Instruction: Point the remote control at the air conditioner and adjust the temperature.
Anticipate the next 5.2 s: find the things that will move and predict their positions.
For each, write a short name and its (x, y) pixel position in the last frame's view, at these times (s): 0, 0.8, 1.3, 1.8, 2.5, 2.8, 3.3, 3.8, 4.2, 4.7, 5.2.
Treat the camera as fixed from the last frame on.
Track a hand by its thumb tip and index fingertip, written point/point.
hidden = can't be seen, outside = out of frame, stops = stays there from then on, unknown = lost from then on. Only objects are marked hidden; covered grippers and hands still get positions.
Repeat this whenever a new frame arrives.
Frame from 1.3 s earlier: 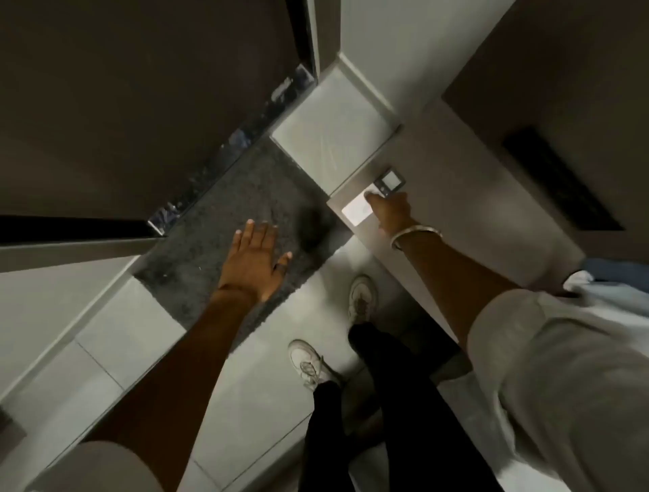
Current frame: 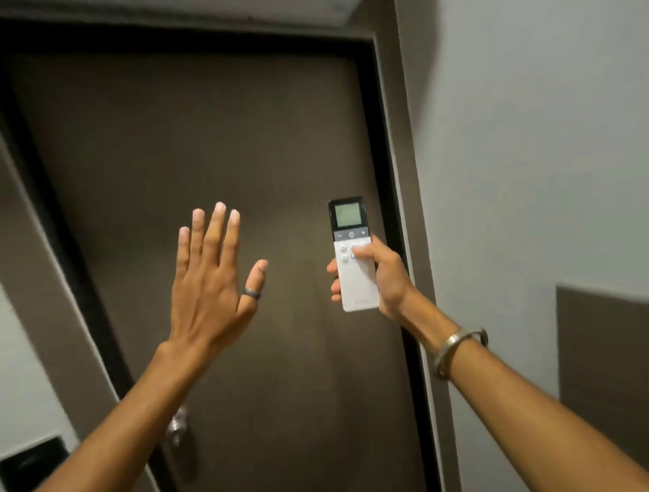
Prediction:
white air conditioner remote: (354, 256) (262, 114) (257, 86) (247, 96) (249, 107) (238, 106) (234, 107) (224, 103) (229, 116) (251, 117) (259, 113)
left hand: (253, 255)/(220, 206) (95, 120)/outside (94, 96)/outside (93, 104)/outside (81, 119)/outside (79, 111)/outside (73, 103)/outside (79, 112)/outside (71, 109)/outside (73, 103)/outside (58, 89)/outside
right hand: (349, 244)/(338, 242) (249, 90)/(241, 106) (239, 60)/(236, 79) (231, 70)/(228, 87) (231, 82)/(234, 81) (224, 86)/(215, 97) (200, 65)/(210, 106) (173, 32)/(199, 97) (231, 34)/(199, 114) (248, 39)/(226, 126) (261, 37)/(233, 118)

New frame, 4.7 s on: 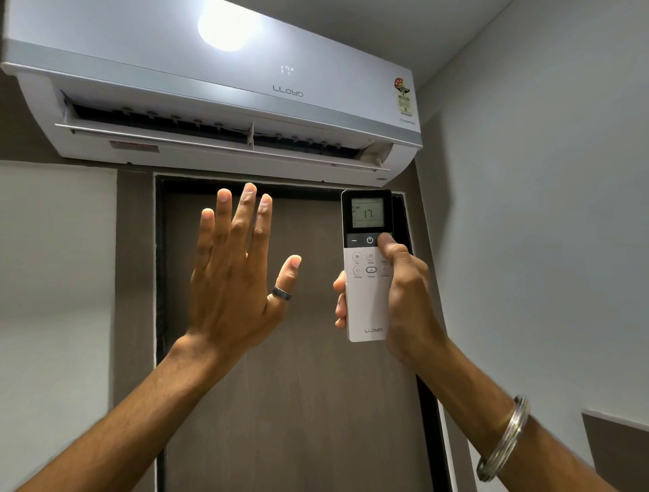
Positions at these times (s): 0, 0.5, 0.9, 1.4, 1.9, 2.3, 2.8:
white air conditioner remote: (369, 266) (373, 264) (368, 268) (365, 268) (366, 267) (370, 269) (406, 386)
left hand: (292, 255)/(258, 198) (289, 249)/(253, 193) (289, 252)/(254, 196) (289, 259)/(255, 202) (287, 257)/(255, 200) (297, 263)/(264, 208) (354, 399)/(327, 351)
right hand: (381, 239)/(347, 265) (387, 239)/(351, 261) (381, 242)/(351, 268) (378, 244)/(346, 265) (380, 243)/(346, 264) (349, 255)/(355, 265) (390, 372)/(409, 374)

